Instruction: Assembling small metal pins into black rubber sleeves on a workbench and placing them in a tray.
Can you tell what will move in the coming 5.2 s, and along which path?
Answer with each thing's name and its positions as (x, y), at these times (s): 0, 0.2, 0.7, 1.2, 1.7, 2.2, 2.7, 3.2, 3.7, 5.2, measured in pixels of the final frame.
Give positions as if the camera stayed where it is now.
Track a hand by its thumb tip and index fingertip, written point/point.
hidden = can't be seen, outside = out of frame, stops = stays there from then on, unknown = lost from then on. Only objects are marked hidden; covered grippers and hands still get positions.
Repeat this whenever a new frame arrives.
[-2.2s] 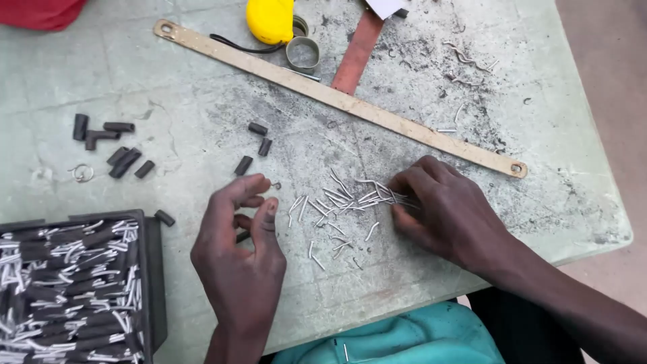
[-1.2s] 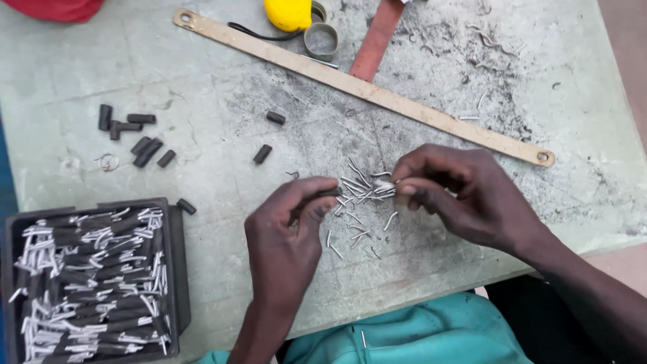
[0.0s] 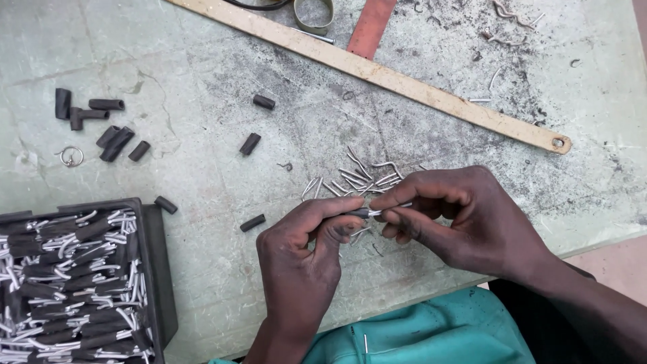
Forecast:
black rubber sleeve: (358, 213) (363, 213) (369, 222) (360, 216) (351, 207) (346, 206) (365, 216) (368, 222) (327, 194) (346, 206)
bunch of metal pins: (378, 211) (381, 211) (381, 222) (375, 219) (366, 203) (360, 203) (376, 217) (381, 222) (341, 191) (360, 202)
small metal pin: hidden hidden hidden hidden (394, 215) (388, 211) (378, 215) (382, 221) hidden hidden
left hand: (351, 212)/(361, 201) (357, 215)/(365, 205) (361, 222)/(367, 205) (357, 217)/(356, 200) (350, 214)/(349, 195) (342, 211)/(338, 194) (353, 220)/(357, 207) (355, 222)/(362, 209) (318, 199)/(317, 181) (338, 209)/(338, 193)
right hand: (388, 217)/(373, 211) (387, 222)/(381, 214) (385, 238)/(384, 226) (388, 228)/(381, 216) (400, 205)/(390, 189) (397, 218)/(399, 210) (380, 220)/(380, 212) (387, 227)/(382, 217) (403, 164)/(404, 158) (392, 210)/(389, 203)

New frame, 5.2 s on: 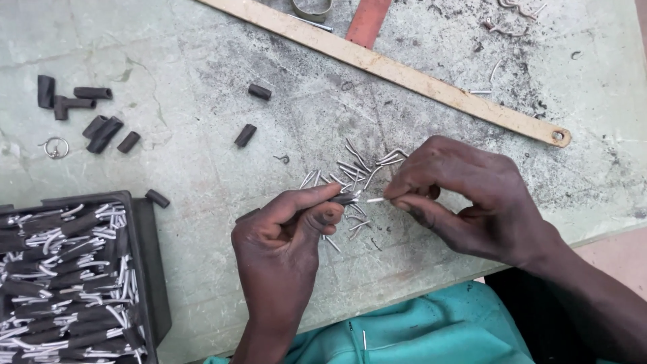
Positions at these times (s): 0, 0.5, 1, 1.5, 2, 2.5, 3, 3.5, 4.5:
black rubber sleeve: (344, 199) (359, 208) (367, 213) (366, 217) (361, 218) (156, 277) outside hidden hidden
black rubber sleeve: (248, 215) (248, 215) (248, 215) (248, 215) (248, 215) (248, 215) (248, 215) (260, 208) (286, 193)
bunch of metal pins: (358, 195) hidden hidden hidden hidden (134, 272) hidden hidden hidden
left hand: (335, 202)/(336, 185) (347, 213)/(351, 196) (351, 215)/(362, 201) (362, 219)/(361, 214) (344, 221)/(340, 228) (312, 210)/(309, 174) (324, 198)/(326, 212) (268, 175)/(242, 147) (273, 189)/(269, 158)
right hand: (392, 203)/(389, 195) (381, 206)/(374, 196) (376, 221)/(376, 203) (374, 215)/(378, 214) (384, 224)/(374, 203) (184, 284)/(174, 275) outside (439, 165)/(436, 137) (355, 166)/(347, 154)

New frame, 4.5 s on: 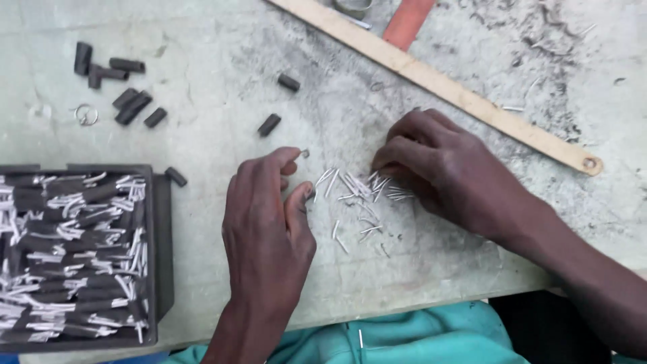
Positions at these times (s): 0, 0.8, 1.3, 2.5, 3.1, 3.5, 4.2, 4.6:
bent metal wire: hidden (398, 197) hidden hidden (432, 142) (429, 134) stops
bunch of metal pins: hidden hidden hidden hidden (385, 176) (385, 176) (391, 186) (396, 193)
left hand: (298, 187)/(299, 157) (379, 191)/(385, 187) (376, 193)/(357, 233) (294, 161)/(306, 210) (284, 168)/(287, 193) (259, 150)/(253, 156) (351, 200)/(331, 184) (367, 210)/(324, 160)
right hand: (382, 174)/(375, 162) (399, 207)/(393, 223) (380, 229)/(376, 233) (385, 151)/(351, 177) (447, 156)/(437, 136) (444, 151)/(435, 131) (399, 202)/(379, 174) (399, 196)/(401, 185)

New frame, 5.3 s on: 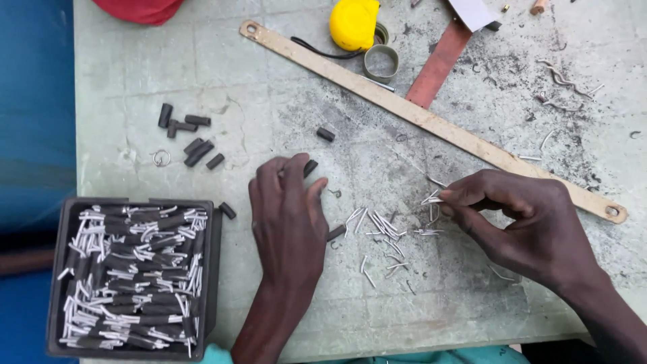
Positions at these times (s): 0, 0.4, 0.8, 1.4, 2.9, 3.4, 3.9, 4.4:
black rubber sleeve: (308, 168) (362, 215) (388, 236) (393, 242) (393, 247) (395, 246) (412, 262) (412, 257)
bunch of metal pins: (434, 198) (426, 222) (412, 235) (412, 235) (409, 248) hidden hidden hidden
left hand: (321, 182)/(309, 161) (367, 215)/(370, 207) (394, 233)/(395, 228) (403, 242)/(402, 235) (403, 247)/(402, 241) (402, 252)/(396, 240) (406, 258)/(411, 263) (403, 263)/(407, 257)
right hand: (448, 210)/(450, 211) (435, 239)/(440, 230) (420, 249)/(424, 244) (424, 243)/(427, 245) (429, 258)/(415, 243) (436, 252)/(413, 246) (427, 270)/(423, 255) (432, 253)/(421, 249)

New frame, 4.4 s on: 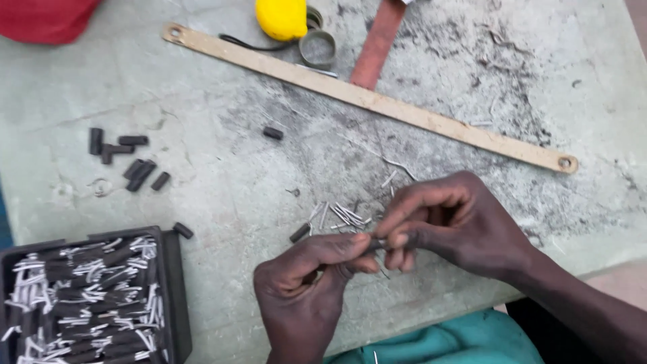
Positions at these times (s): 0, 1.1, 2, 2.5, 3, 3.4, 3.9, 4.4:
black rubber sleeve: (374, 245) (310, 216) (342, 234) (364, 253) (345, 241) (362, 246) (359, 245) (371, 235)
bunch of metal pins: hidden (326, 217) (356, 232) (376, 255) (361, 242) (372, 248) hidden hidden
left hand: (362, 254)/(364, 248) (307, 221)/(304, 206) (322, 238)/(335, 235) (342, 252)/(352, 251) (332, 243)/(336, 241) (336, 245)/(351, 244) (342, 242)/(350, 244) (360, 250)/(366, 231)
right hand: (388, 240)/(376, 237) (343, 226)/(345, 214) (373, 233)/(364, 228) (378, 254)/(389, 249) (378, 262)/(363, 240) (373, 245)/(375, 246) (365, 248)/(373, 253) (377, 228)/(382, 228)

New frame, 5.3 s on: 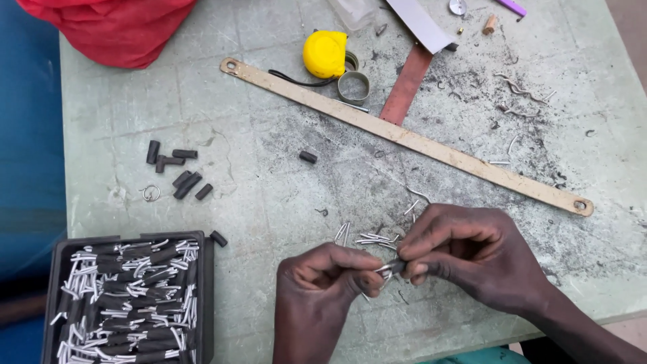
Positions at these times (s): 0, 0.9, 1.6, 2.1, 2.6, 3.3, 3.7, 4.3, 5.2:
black rubber sleeve: (395, 266) (383, 280) (383, 258) (396, 256) (384, 257) (376, 154) hidden hidden hidden
bunch of metal pins: (384, 271) (379, 279) (402, 251) (393, 256) (378, 255) (362, 158) hidden hidden hidden
left hand: (381, 272)/(379, 262) (391, 293)/(367, 280) (375, 265)/(368, 261) (360, 267)/(371, 266) (355, 268)/(353, 273) (317, 255)/(321, 211) (355, 265)/(354, 237) (324, 236)/(320, 214) (174, 214)/(172, 196)
right hand: (411, 269)/(404, 259) (400, 280)/(395, 281) (412, 256)/(401, 243) (412, 252)/(402, 246) (403, 261)/(394, 249) (375, 172)/(374, 154) (148, 294)/(157, 300) (396, 237)/(384, 220) (400, 217)/(405, 221)

